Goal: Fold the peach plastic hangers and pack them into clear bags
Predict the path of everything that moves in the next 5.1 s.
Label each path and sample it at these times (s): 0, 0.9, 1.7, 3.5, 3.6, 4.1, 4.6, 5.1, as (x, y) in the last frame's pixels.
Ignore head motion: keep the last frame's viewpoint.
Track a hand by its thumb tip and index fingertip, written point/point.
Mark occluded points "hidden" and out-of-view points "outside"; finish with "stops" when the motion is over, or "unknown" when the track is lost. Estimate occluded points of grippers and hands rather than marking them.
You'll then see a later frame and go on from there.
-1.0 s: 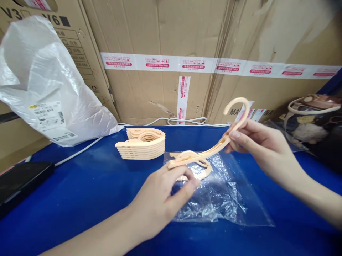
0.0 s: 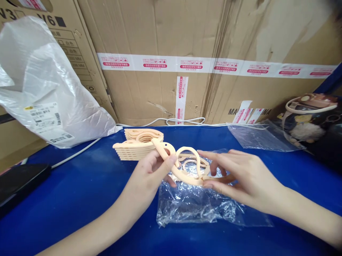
peach folding hanger: (187, 169) (194, 175) (201, 183) hidden (213, 192) (205, 194) (200, 192) (194, 194)
clear plastic bag: (208, 196) (208, 196) (208, 196) (209, 187) stops
left hand: (183, 155)/(180, 164) (191, 164)/(191, 164) (199, 175)/(199, 169) (195, 214)/(185, 166) (195, 214)/(185, 166) (192, 215)/(184, 164) (189, 221)/(183, 164) unknown
right hand: (207, 179)/(198, 157) (215, 180)/(200, 160) (204, 204)/(194, 158) unknown

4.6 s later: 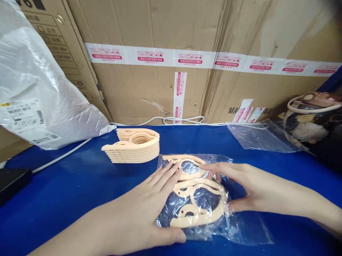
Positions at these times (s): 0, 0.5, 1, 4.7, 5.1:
peach folding hanger: (199, 203) (192, 205) (191, 203) (210, 221) (210, 221)
clear plastic bag: (208, 198) (210, 196) (211, 194) (216, 204) (212, 197)
peach folding hanger: (133, 139) (133, 139) (133, 139) (247, 156) (243, 169)
right hand: (227, 213)/(199, 163) (220, 224)/(195, 173) (218, 207)/(198, 161) (247, 166)/(235, 133) (252, 176)/(238, 142)

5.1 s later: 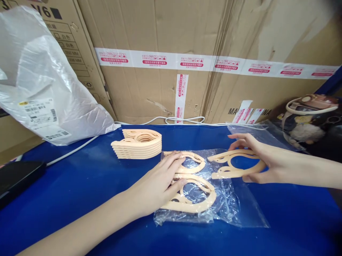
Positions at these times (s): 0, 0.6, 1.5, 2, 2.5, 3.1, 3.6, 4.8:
clear plastic bag: (209, 188) (207, 187) (214, 198) (212, 196) (211, 195) (211, 195) (214, 193) (208, 184)
peach folding hanger: (239, 164) (213, 163) (202, 172) (196, 169) (193, 168) (194, 168) (196, 167) (189, 164)
left hand: (188, 180)/(187, 159) (165, 160)/(174, 155) (166, 168)/(183, 162) (162, 167)/(179, 161) (163, 162)/(174, 159) (159, 163)/(175, 158) (187, 184)/(189, 180) (167, 180)/(157, 188)
right hand: (246, 170)/(235, 139) (219, 174)/(212, 137) (220, 175)/(205, 140) (214, 174)/(201, 143) (211, 170)/(200, 146) (214, 165)/(201, 143) (219, 161)/(207, 140) (217, 172)/(204, 144)

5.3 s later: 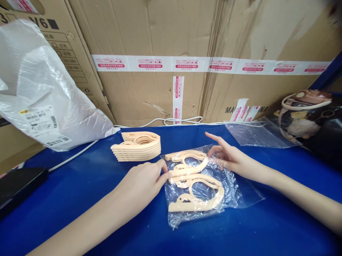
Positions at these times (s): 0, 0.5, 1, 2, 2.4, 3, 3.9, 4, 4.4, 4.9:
peach folding hanger: (138, 140) (138, 140) (146, 140) (186, 156) (197, 168) (197, 168) (197, 169) (200, 168) (208, 178) (260, 156)
left hand: (168, 171)/(164, 177) (160, 174)/(157, 188) (154, 146)/(151, 141) (179, 174)/(177, 142) (189, 190)/(189, 154) (187, 188)/(188, 150) (185, 184)/(190, 149) (187, 186)/(191, 149) (199, 198)/(199, 155) (172, 224)/(154, 217)
right hand: (212, 159)/(205, 133) (212, 157)/(206, 135) (213, 158)/(205, 138) (219, 152)/(212, 155) (215, 160)/(220, 170) (215, 162)/(223, 170) (213, 168)/(214, 162) (212, 185)/(207, 151) (215, 199)/(203, 150) (265, 157)/(246, 134)

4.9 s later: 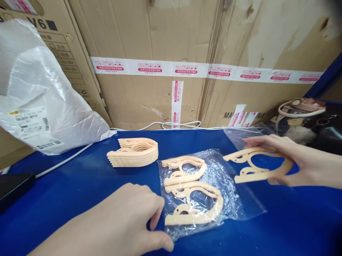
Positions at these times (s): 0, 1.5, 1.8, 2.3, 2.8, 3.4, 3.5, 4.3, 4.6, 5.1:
peach folding hanger: (260, 164) (200, 197) (196, 196) (196, 196) (195, 197) (197, 198) (197, 198) (197, 198) (194, 201) (194, 201)
left hand: (168, 240)/(148, 232) (161, 214)/(158, 224) (160, 217)/(158, 224) (164, 221)/(157, 230) (164, 218)/(151, 228) (164, 216)/(158, 224) (165, 215)/(158, 225) (167, 215)/(150, 226) (147, 145)/(138, 154) (139, 157)/(137, 137)
right hand: (266, 166)/(246, 141) (231, 203)/(206, 162) (224, 196)/(203, 163) (223, 193)/(202, 161) (223, 194)/(202, 166) (223, 199)/(201, 169) (223, 199)/(201, 168) (224, 198)/(203, 165) (227, 178)/(211, 152) (223, 202)/(201, 170)

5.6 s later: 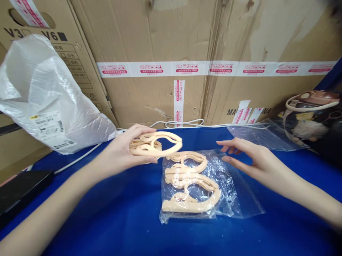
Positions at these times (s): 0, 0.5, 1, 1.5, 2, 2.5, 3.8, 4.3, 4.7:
peach folding hanger: (158, 144) (201, 182) (201, 183) (201, 185) (229, 165) (246, 170) (210, 172) (198, 171) (190, 169)
left hand: (159, 159)/(157, 133) (200, 217)/(195, 156) (193, 216)/(188, 152) (199, 212)/(192, 159) (199, 217)/(188, 152) (187, 205)/(185, 160) (213, 240)/(219, 186) (213, 245)/(213, 183) (208, 233)/(207, 180)
right hand: (226, 160)/(217, 146) (220, 178)/(228, 190) (221, 180)/(224, 190) (224, 217)/(213, 154) (236, 183)/(226, 140) (257, 180)/(235, 150) (220, 186)/(207, 147) (218, 184)/(204, 152) (213, 176)/(204, 155)

